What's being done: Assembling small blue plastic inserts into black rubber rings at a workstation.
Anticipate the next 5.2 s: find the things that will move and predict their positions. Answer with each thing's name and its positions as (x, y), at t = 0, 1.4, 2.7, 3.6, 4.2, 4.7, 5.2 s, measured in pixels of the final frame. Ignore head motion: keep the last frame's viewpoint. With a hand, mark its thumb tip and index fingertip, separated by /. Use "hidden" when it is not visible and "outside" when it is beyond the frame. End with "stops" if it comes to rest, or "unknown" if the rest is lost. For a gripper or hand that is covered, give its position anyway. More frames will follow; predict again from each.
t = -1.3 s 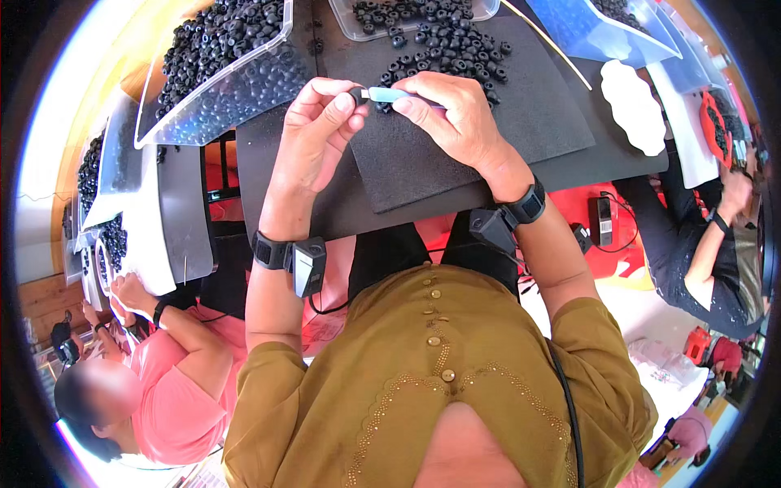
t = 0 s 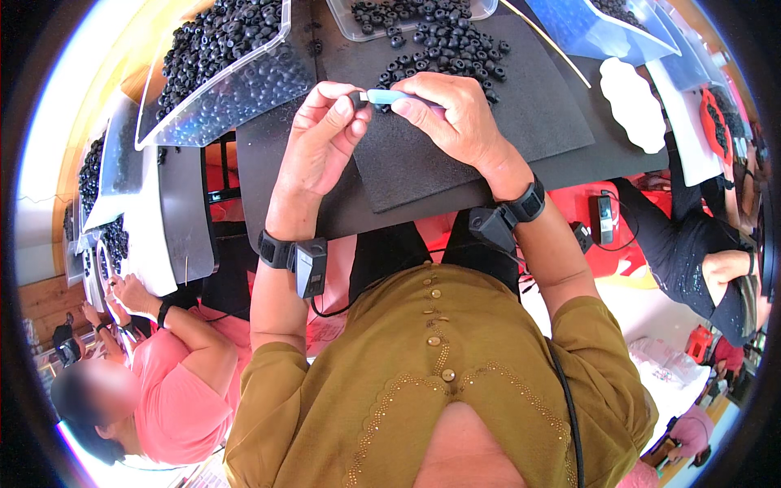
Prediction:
blue-handled trimming tool: (402, 99) (414, 97) (400, 106) (409, 118) (416, 130) (408, 116) (398, 107)
black rubber ring: (358, 99) (385, 106) (361, 97) (370, 100) (365, 123) (357, 107) (353, 102)
left hand: (338, 101)/(346, 89) (364, 101)/(375, 99) (338, 99)/(354, 84) (339, 109)/(356, 87) (345, 130)/(356, 120) (341, 110)/(352, 105) (337, 105)/(345, 92)
right hand: (394, 108)/(398, 94) (393, 115)/(390, 88) (396, 114)/(399, 100) (407, 136)/(410, 117) (414, 146)/(419, 127) (399, 127)/(404, 111) (391, 119)/(399, 102)

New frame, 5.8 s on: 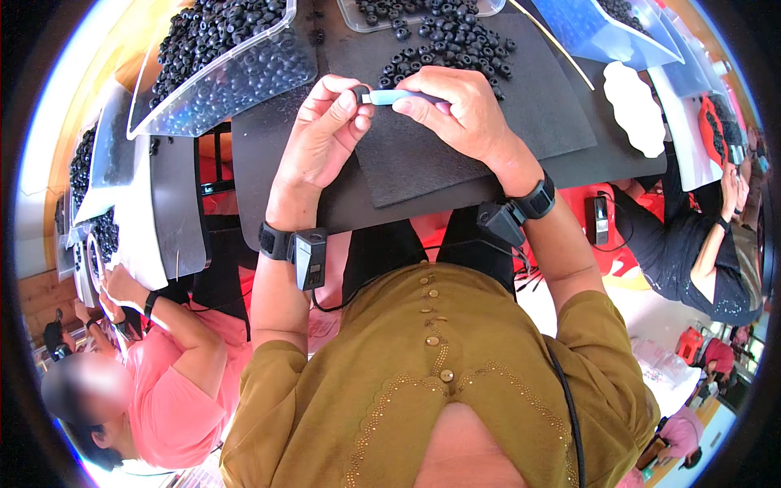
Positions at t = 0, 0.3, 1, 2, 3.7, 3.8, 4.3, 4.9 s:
blue-handled trimming tool: (403, 98) (418, 58) (385, 75) (437, 64) (399, 99) (397, 102) (409, 89) (403, 94)
black rubber ring: (360, 94) (381, 120) (369, 104) hidden hidden hidden hidden hidden
black rubber ring: hidden hidden hidden (382, 96) (368, 89) (366, 86) stops
left hand: (344, 97)/(351, 85) (360, 114)/(365, 108) (351, 101)/(360, 96) (389, 102)/(386, 85) (353, 91)/(364, 78) (348, 90)/(360, 77) stops
right hand: (397, 109)/(405, 93) (415, 70)/(419, 66) (372, 92)/(373, 91) (418, 75)/(414, 65) (393, 114)/(380, 80) (392, 118)/(379, 84) (402, 102)/(402, 85) (400, 103)/(403, 94)

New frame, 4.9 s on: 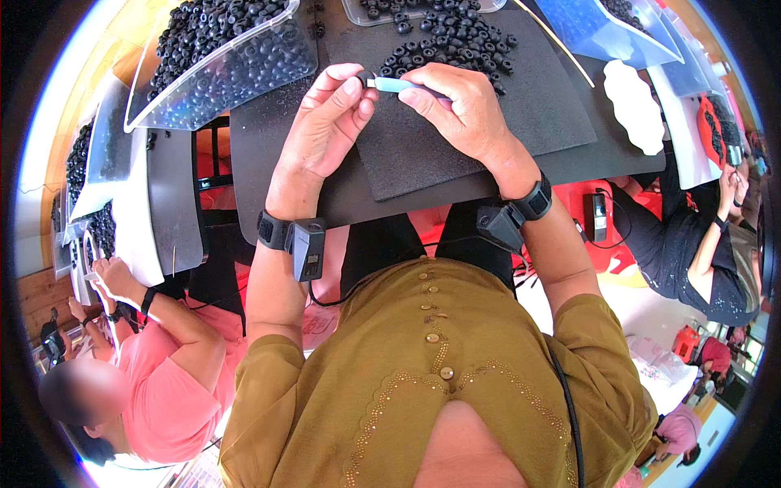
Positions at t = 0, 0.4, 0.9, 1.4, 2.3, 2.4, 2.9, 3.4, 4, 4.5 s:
blue-handled trimming tool: (406, 88) (410, 81) (405, 88) (404, 87) (403, 89) (405, 89) (416, 61) (413, 80) (423, 77) (420, 72)
black rubber ring: (364, 79) (374, 88) (366, 81) (365, 80) (363, 81) (365, 81) (380, 88) (388, 95) (392, 94) (393, 101)
left hand: (347, 83)/(357, 68) (354, 87)/(365, 76) (349, 83)/(357, 69) (347, 81)/(355, 69) (345, 87)/(353, 72) (348, 87)/(356, 76) (365, 92)/(368, 82) (370, 94)/(377, 86) (374, 91)/(389, 88) (376, 101)/(389, 92)
right hand: (404, 96)/(406, 88) (407, 90)/(411, 82) (403, 98)/(407, 88) (403, 97)/(408, 88) (401, 98)/(406, 86) (403, 96)/(408, 86) (405, 76)/(404, 73) (393, 103)/(393, 89) (395, 103)/(398, 87) (405, 96)/(405, 100)

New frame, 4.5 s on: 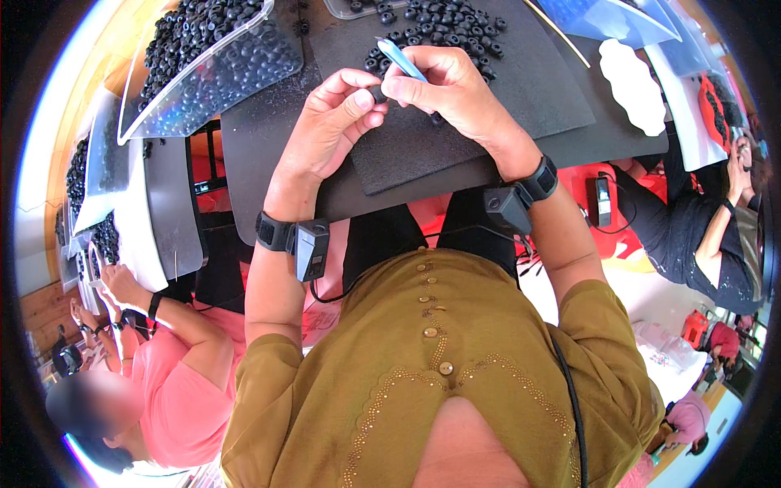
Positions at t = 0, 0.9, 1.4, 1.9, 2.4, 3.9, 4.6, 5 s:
blue-handled trimming tool: (403, 61) (439, 33) (435, 40) (412, 61) (416, 58) (396, 69) (388, 80) (391, 78)
black rubber ring: hidden hidden hidden (374, 77) (357, 72) (343, 72) stops
left hand: (360, 94)/(374, 84) (330, 43)/(319, 33) (382, 78)/(382, 66) (375, 84)/(373, 64) (350, 81)/(352, 61) (323, 76)/(339, 56) (325, 79)/(338, 60) (326, 79)/(339, 65)
right hand: (388, 87)/(389, 91) (416, 45)/(413, 52) (413, 47)/(412, 50) (389, 78)/(389, 64) (393, 70)/(397, 59) (393, 76)/(393, 70) (386, 89)/(389, 76) (387, 87)/(390, 77)

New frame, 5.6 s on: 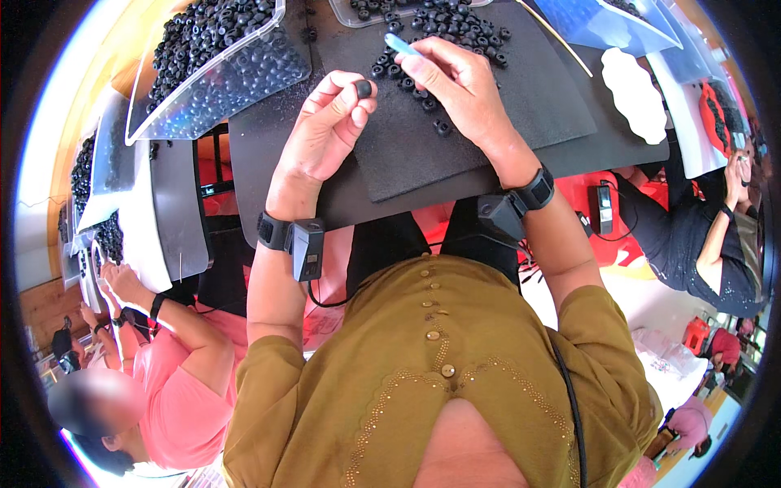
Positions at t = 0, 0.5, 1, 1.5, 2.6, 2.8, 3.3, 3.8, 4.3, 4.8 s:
blue-handled trimming tool: (411, 52) (405, 75) (441, 53) (435, 50) (396, 90) (395, 91) (397, 88) (418, 44) (409, 69) (437, 48)
black rubber ring: (362, 89) (383, 97) (247, 16) hidden hidden hidden hidden hidden hidden hidden
black rubber ring: hidden hidden hidden (377, 68) (352, 82) (352, 82) (353, 85) (348, 92) (387, 101) (175, 14)
left hand: (345, 89)/(354, 82) (367, 97)/(375, 88) (229, 34)/(229, 19) (372, 68)/(376, 54) (332, 92)/(345, 69) (336, 89)/(346, 72) (338, 88)/(345, 78) (336, 99)/(342, 89) (375, 103)/(380, 89) (168, 28)/(163, 18)
right hand: (405, 63)/(405, 60) (386, 99)/(394, 90) (411, 70)/(416, 62) (414, 59)/(418, 56) (390, 101)/(394, 86) (390, 103)/(393, 87) (394, 98)/(398, 82) (411, 53)/(415, 50) (390, 95)/(394, 90) (413, 60)/(412, 59)

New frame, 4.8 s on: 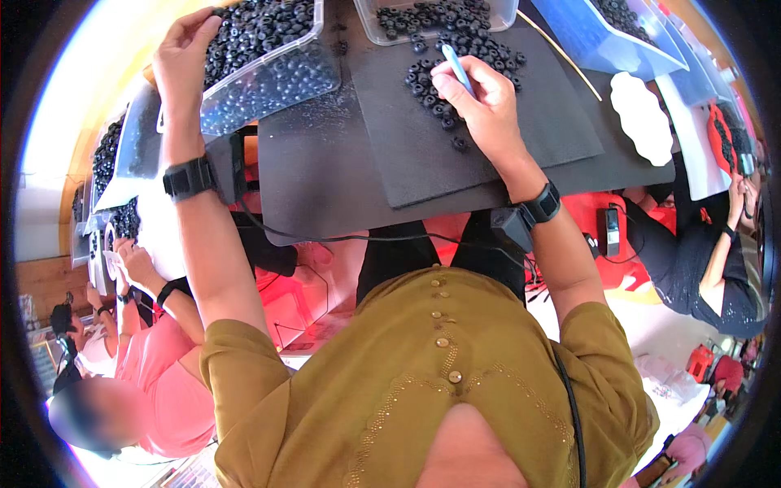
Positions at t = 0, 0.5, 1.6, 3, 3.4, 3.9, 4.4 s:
blue-handled trimming tool: (459, 71) (472, 70) (462, 76) (420, 103) (419, 102) (420, 102) (432, 73)
black rubber ring: hidden hidden (392, 117) (378, 90) (383, 93) (384, 93) (401, 118)
left hand: (212, 26)/(208, 15) (430, 87)/(431, 71) (391, 120)/(399, 105) (360, 97)/(371, 78) (366, 100)/(372, 82) (367, 100)/(374, 85) (379, 115)/(389, 98)
right hand: (437, 80)/(437, 80) (450, 74)/(450, 75) (442, 78)/(450, 77) (414, 112)/(421, 103) (415, 110)/(420, 102) (415, 110)/(420, 101) (430, 86)/(434, 83)

